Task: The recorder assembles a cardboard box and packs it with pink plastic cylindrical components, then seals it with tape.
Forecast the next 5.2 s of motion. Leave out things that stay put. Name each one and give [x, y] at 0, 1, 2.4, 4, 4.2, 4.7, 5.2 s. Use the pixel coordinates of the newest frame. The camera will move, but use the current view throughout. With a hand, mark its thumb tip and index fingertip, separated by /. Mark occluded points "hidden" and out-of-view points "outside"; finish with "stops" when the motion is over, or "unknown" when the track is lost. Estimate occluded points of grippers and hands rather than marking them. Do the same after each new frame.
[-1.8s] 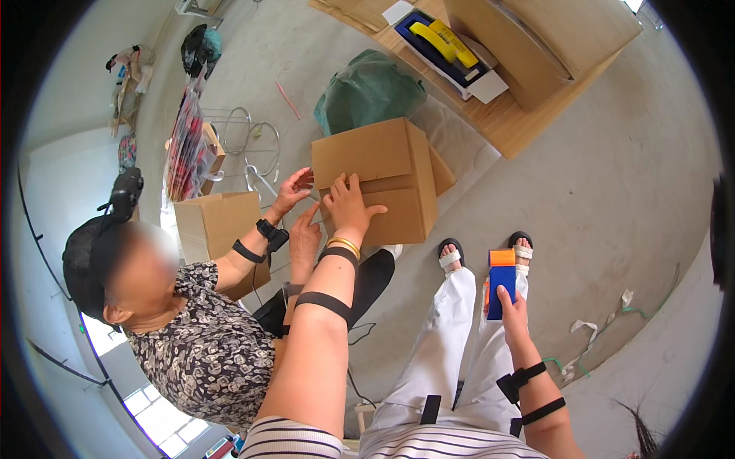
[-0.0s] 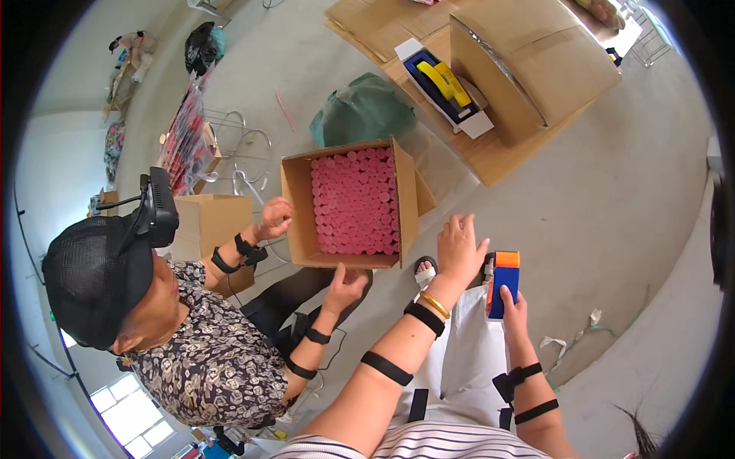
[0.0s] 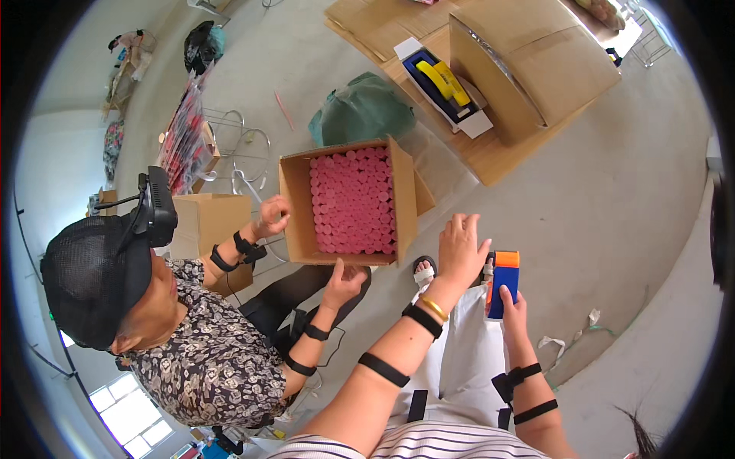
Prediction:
blue and orange tape dispenser: [504, 283] [508, 290] [484, 298] [486, 234] [511, 226] [486, 243] [480, 268]
small cardboard box of pink cylinders: [348, 205] [367, 196] [355, 197] [363, 215] stops
left hand: [484, 240]/[475, 219] [447, 228]/[429, 193] [352, 212]/[320, 220] [416, 233]/[411, 220] [408, 207]/[430, 210] [426, 240]/[432, 235] [438, 288]/[440, 288]
right hand: [506, 285]/[497, 288] [508, 293]/[501, 296] [484, 300]/[479, 304] [498, 252]/[487, 245] [533, 251]/[511, 239] [520, 259]/[503, 242] [504, 278]/[501, 253]

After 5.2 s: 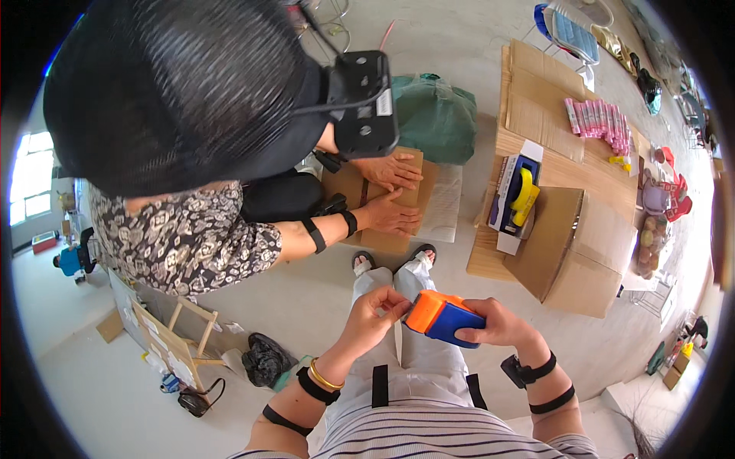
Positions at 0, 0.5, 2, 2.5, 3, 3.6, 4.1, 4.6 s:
blue and orange tape dispenser: [443, 318] [408, 343] [421, 322] [472, 264] [436, 267] [430, 274] [466, 264] [516, 247]
left hand: [409, 307]/[408, 307] [372, 329]/[371, 330] [381, 316]/[382, 318] [318, 260]/[320, 241] [382, 260]/[369, 227] [381, 265]/[364, 235] [389, 287]/[383, 268] [451, 213]/[460, 233]
right hand: [456, 337]/[457, 318] [417, 360]/[421, 338] [433, 338]/[435, 317] [468, 266]/[488, 242] [417, 256]/[431, 238] [410, 267]/[427, 244] [475, 266]/[469, 246] [544, 244]/[516, 229]

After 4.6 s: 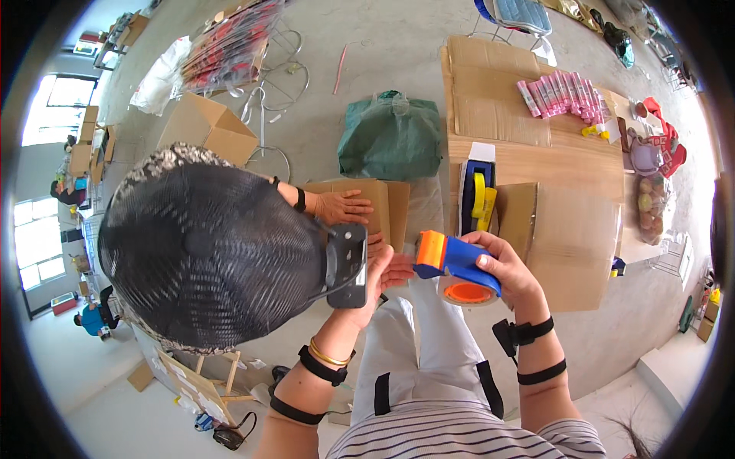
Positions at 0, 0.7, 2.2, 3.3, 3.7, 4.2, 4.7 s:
blue and orange tape dispenser: [457, 264] [414, 209] [342, 199] [390, 213] [394, 207] [391, 211] [397, 227]
left hand: [386, 245]/[407, 258] [371, 195]/[373, 200] [257, 185]/[258, 188] [255, 189]/[259, 188] [273, 175]/[276, 179] [271, 174]/[271, 175] [351, 208]/[357, 200]
right hand: [482, 258]/[461, 244] [417, 211]/[432, 203] [337, 216]/[355, 195] [399, 223]/[400, 206] [403, 216]/[406, 199] [400, 220]/[402, 205] [407, 238]/[406, 222]

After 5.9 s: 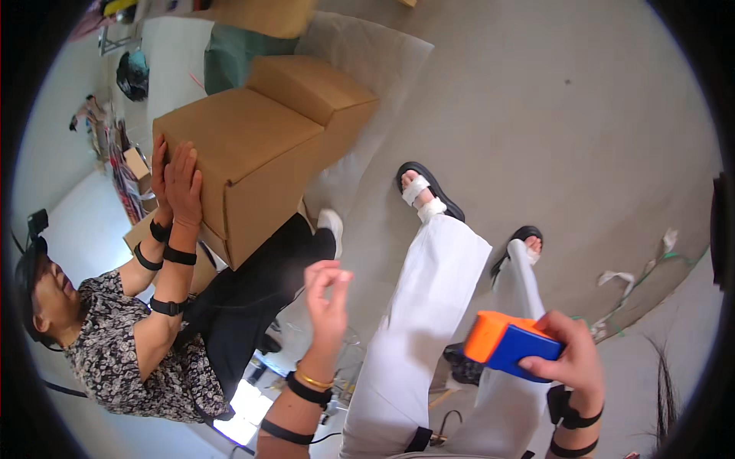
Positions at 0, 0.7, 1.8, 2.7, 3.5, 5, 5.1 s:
blue and orange tape dispenser: [511, 344] [523, 422] [94, 118] [131, 146] [136, 145] [145, 121] [145, 116]
left hand: [345, 278]/[347, 280] [281, 297]/[292, 298] [165, 208]/[171, 206] [205, 205]/[213, 203] [206, 202]/[211, 198] [165, 148]/[162, 167] [163, 145]/[160, 165]
right hand: [521, 366]/[540, 339] [533, 451]/[571, 404] [84, 122]/[103, 87] [122, 148]/[134, 120] [126, 146]/[140, 119] [135, 123]/[150, 96] [135, 117]/[149, 91]

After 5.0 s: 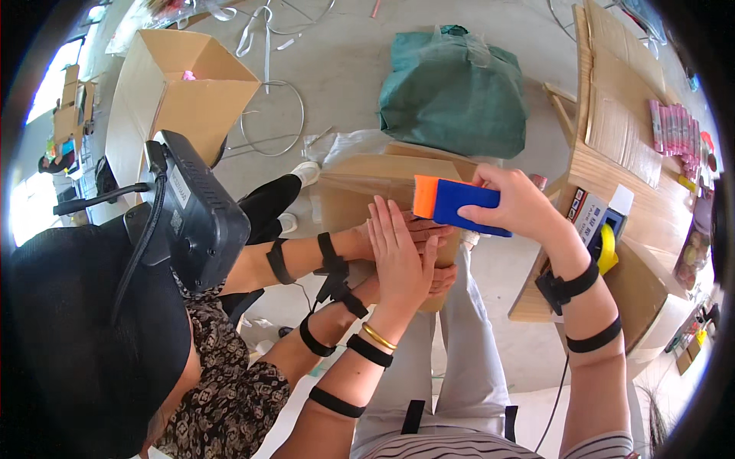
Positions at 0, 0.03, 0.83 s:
blue and orange tape dispenser: [459, 204] [464, 203] [506, 204]
left hand: [430, 235]/[391, 200] [435, 236]/[395, 200] [467, 231]/[431, 185]
right hand: [465, 212]/[482, 192] [472, 211]/[488, 191] [511, 213]/[522, 192]

